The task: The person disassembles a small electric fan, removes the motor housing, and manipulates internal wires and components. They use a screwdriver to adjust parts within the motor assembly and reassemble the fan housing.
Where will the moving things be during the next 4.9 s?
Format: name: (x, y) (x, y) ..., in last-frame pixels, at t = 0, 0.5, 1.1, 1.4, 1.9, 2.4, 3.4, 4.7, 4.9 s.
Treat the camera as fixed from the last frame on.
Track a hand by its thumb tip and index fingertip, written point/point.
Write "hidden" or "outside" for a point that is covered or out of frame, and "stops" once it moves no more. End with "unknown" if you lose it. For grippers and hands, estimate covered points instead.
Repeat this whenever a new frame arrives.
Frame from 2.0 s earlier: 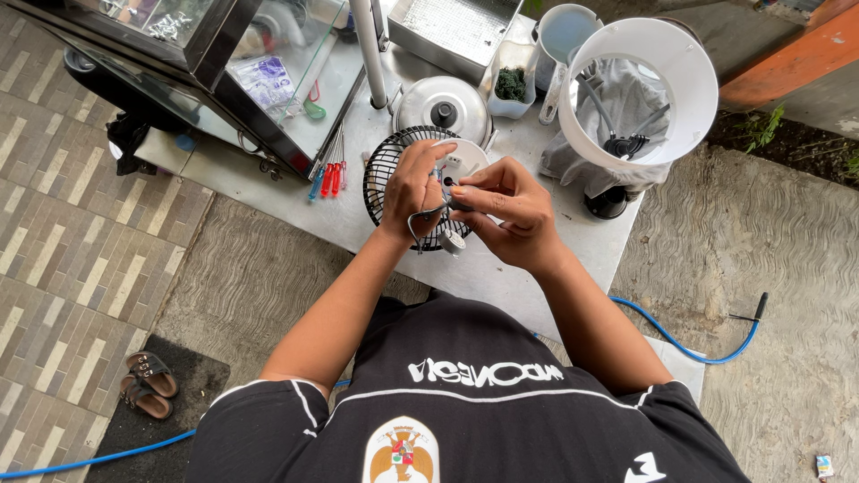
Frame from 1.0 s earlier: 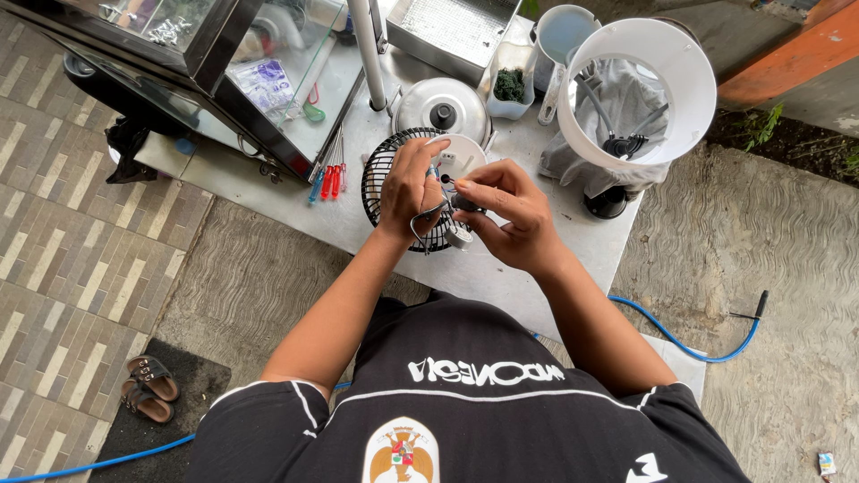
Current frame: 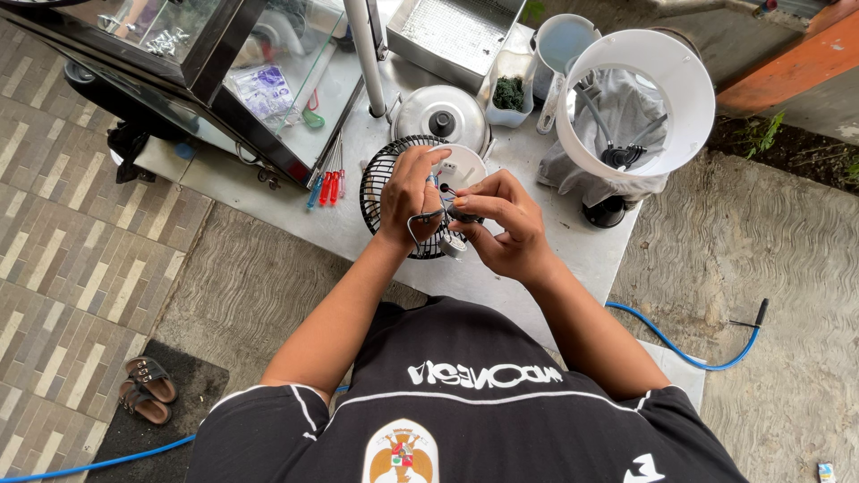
small fan with black grille and white housing: (420, 192) (425, 191) (432, 185) (432, 187) (437, 191) (442, 190) (443, 196) (432, 157) (428, 164)
black-handled screwdriver: (460, 212) (558, 167) (536, 201) (531, 159) stops
left hand: (429, 186)/(441, 153) (427, 193)/(441, 157) (451, 200)/(457, 164) (472, 239)/(441, 152) (466, 234)/(440, 158) (467, 230)/(445, 166) (438, 204)/(423, 188) (432, 209)/(418, 194) (428, 204)/(418, 177)
right hand: (450, 227)/(458, 202) (602, 184)/(637, 154) (528, 224)/(539, 227) (521, 206)/(524, 182) (459, 216)/(518, 149) (495, 208)/(532, 151) (483, 232)/(527, 172) (487, 246)/(506, 180) (479, 258)/(514, 162)

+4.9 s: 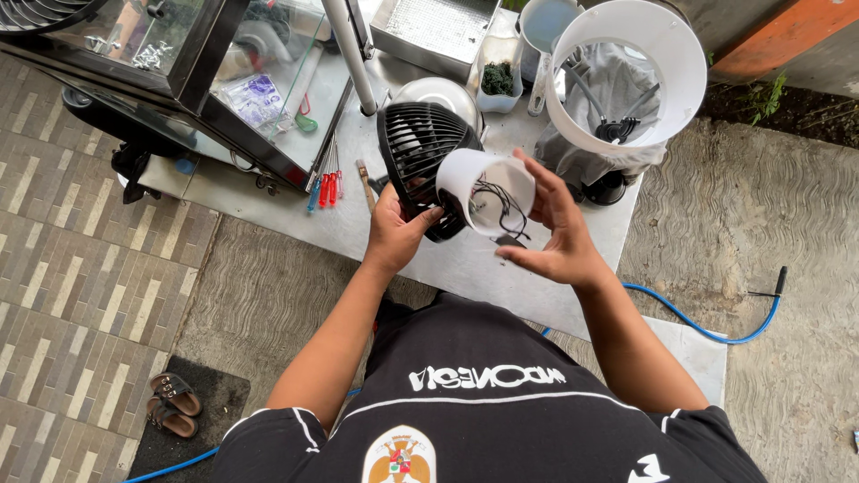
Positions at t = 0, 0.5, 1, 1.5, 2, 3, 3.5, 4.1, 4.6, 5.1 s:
small fan with black grille and white housing: (439, 169) (449, 184) (443, 173) (443, 185) (434, 176) (432, 176) (441, 185) (440, 187) stops
small round silver motor: (510, 246) (510, 246) (510, 246) (510, 246) (510, 246) (496, 225) (483, 207) (479, 195) (481, 200) (491, 204)
left hand: (442, 208)/(430, 181) (426, 218)/(422, 195) (435, 208)/(426, 181) (421, 213)/(414, 192) (420, 207)/(414, 185) (420, 201)/(414, 181) (432, 212)/(426, 190) (434, 212)/(426, 190) (435, 215)/(428, 193) (438, 219)/(433, 195)
right hand: (497, 258)/(525, 161) (515, 213)/(556, 135) (474, 243)/(513, 165) (505, 217)/(541, 146) (469, 257)/(493, 175) (512, 237)/(509, 220) (501, 218)/(502, 203) (494, 204)/(505, 200) (486, 222)/(491, 210) (487, 220)/(492, 195)

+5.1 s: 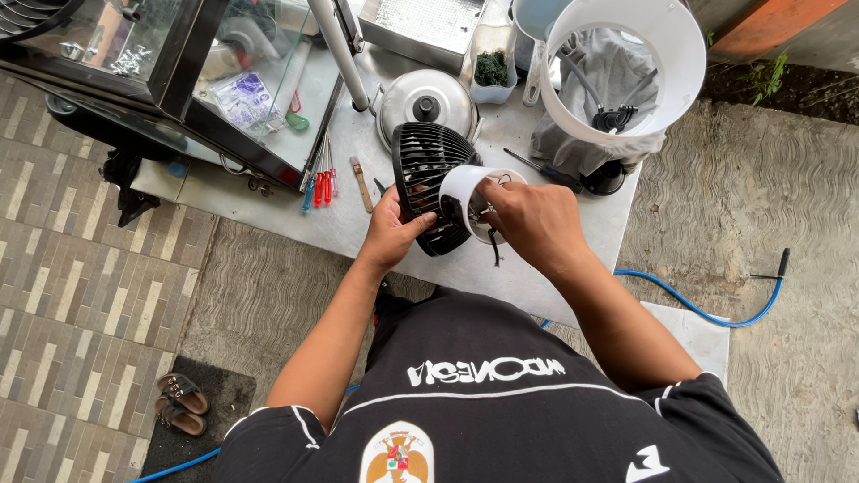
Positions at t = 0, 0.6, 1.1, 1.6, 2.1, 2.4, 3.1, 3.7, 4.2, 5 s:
small round silver motor: (483, 200) (506, 209) (567, 220) hidden hidden hidden hidden hidden hidden (562, 235)
black round plastic base cap: (604, 177) (604, 177) (604, 177) (621, 172) (624, 194) (615, 203) (571, 203) (555, 206) (562, 198) (562, 198)
left hand: (435, 215)/(429, 190) (433, 211)/(429, 184) (440, 209)/(434, 184) (453, 204)/(448, 179) (446, 204)/(444, 179) (445, 205)/(441, 180) (427, 204)/(420, 181) (424, 206)/(417, 183) (425, 208)/(418, 187) (439, 222)/(428, 201)
right hand: (483, 214)/(487, 189) (504, 232)/(521, 193) (568, 229)/(565, 212) (606, 197)/(627, 173) (630, 192)/(635, 204) (644, 205)/(613, 198) (616, 187)/(566, 187) (585, 201)/(586, 199) (520, 237)/(537, 206) (551, 237)/(563, 235)

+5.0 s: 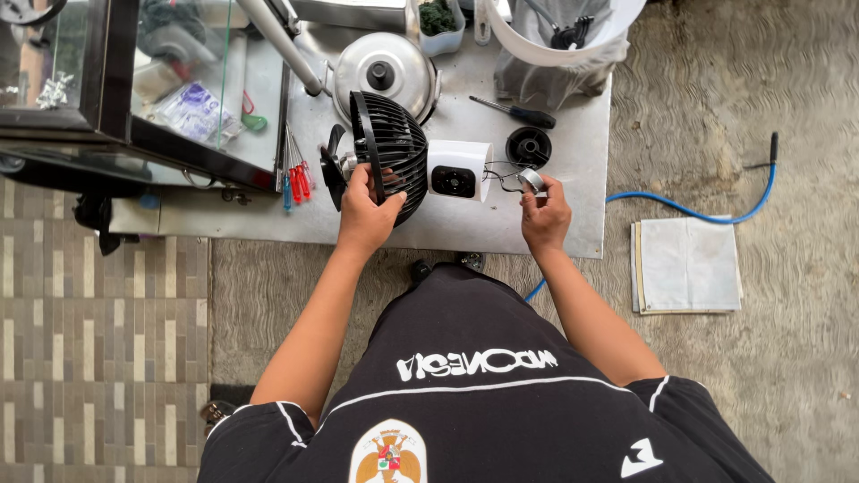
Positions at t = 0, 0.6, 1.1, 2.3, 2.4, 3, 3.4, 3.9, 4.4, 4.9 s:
small fan with black grille and white housing: (400, 158) (421, 160) (428, 147) (399, 141) stops
small round silver motor: (533, 182) (541, 191) (559, 165) (506, 135) (503, 140) (505, 151) (497, 155) (491, 161) (496, 159) (504, 149)
black round plastic base cap: (529, 146) (529, 146) (529, 146) (525, 152) (526, 152) (515, 153) (514, 151) (514, 150) (514, 145) (540, 128)
left hand: (401, 193)/(387, 174) (444, 202)/(430, 184) (550, 182)/(557, 142) (521, 133)/(504, 132) (518, 137)/(500, 134) (502, 158)/(500, 136) (493, 161)/(490, 140) (488, 163)/(487, 138) (494, 162)/(495, 132) (503, 151)/(504, 138)
right hand: (522, 186)/(534, 182) (534, 197)/(549, 190) (561, 176)/(564, 159) (550, 135)/(547, 128) (550, 139)/(551, 123) (547, 144)/(540, 129) (542, 148)/(538, 132) (537, 162)/(529, 136) (537, 155)/(529, 131) (536, 152)/(547, 114)

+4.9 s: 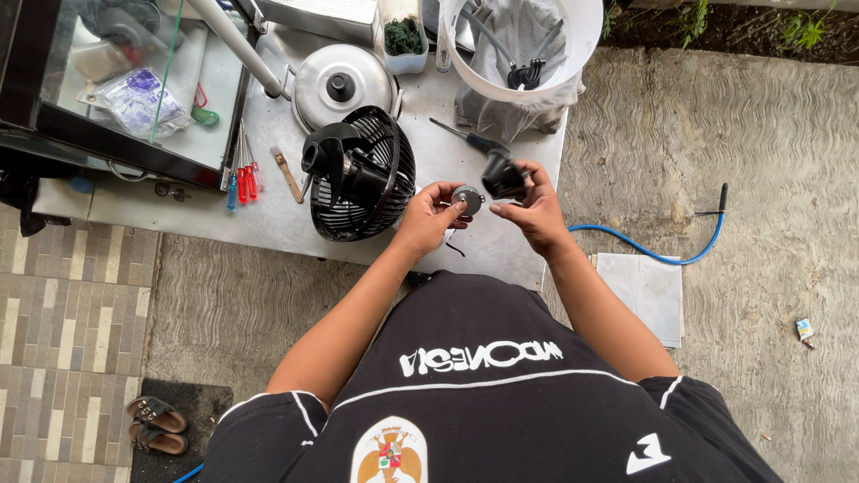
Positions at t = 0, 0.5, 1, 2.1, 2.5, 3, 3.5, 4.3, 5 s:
small round silver motor: (466, 200) (454, 191) (458, 195) (464, 191) (456, 192) (455, 197) (442, 195) (438, 196) (471, 192)
black round plastic base cap: (505, 177) (487, 192) (490, 190) (477, 193) (478, 191) (476, 196) (497, 189) (483, 194) (497, 181)
left hand: (464, 203)/(466, 188) (457, 195)/(451, 180) (447, 192)/(451, 179) (463, 203)/(460, 177) (459, 208)/(453, 175) (456, 214)/(451, 180) (445, 207)/(441, 177) (437, 209)/(432, 181) (427, 215)/(433, 200)
right hand: (496, 207)/(509, 172) (480, 222)/(480, 175) (492, 216)/(504, 157) (484, 217)/(477, 161) (484, 215)/(485, 154) (481, 226)/(476, 166) (503, 194)/(502, 166) (495, 185)/(497, 176) (472, 188)/(469, 185)

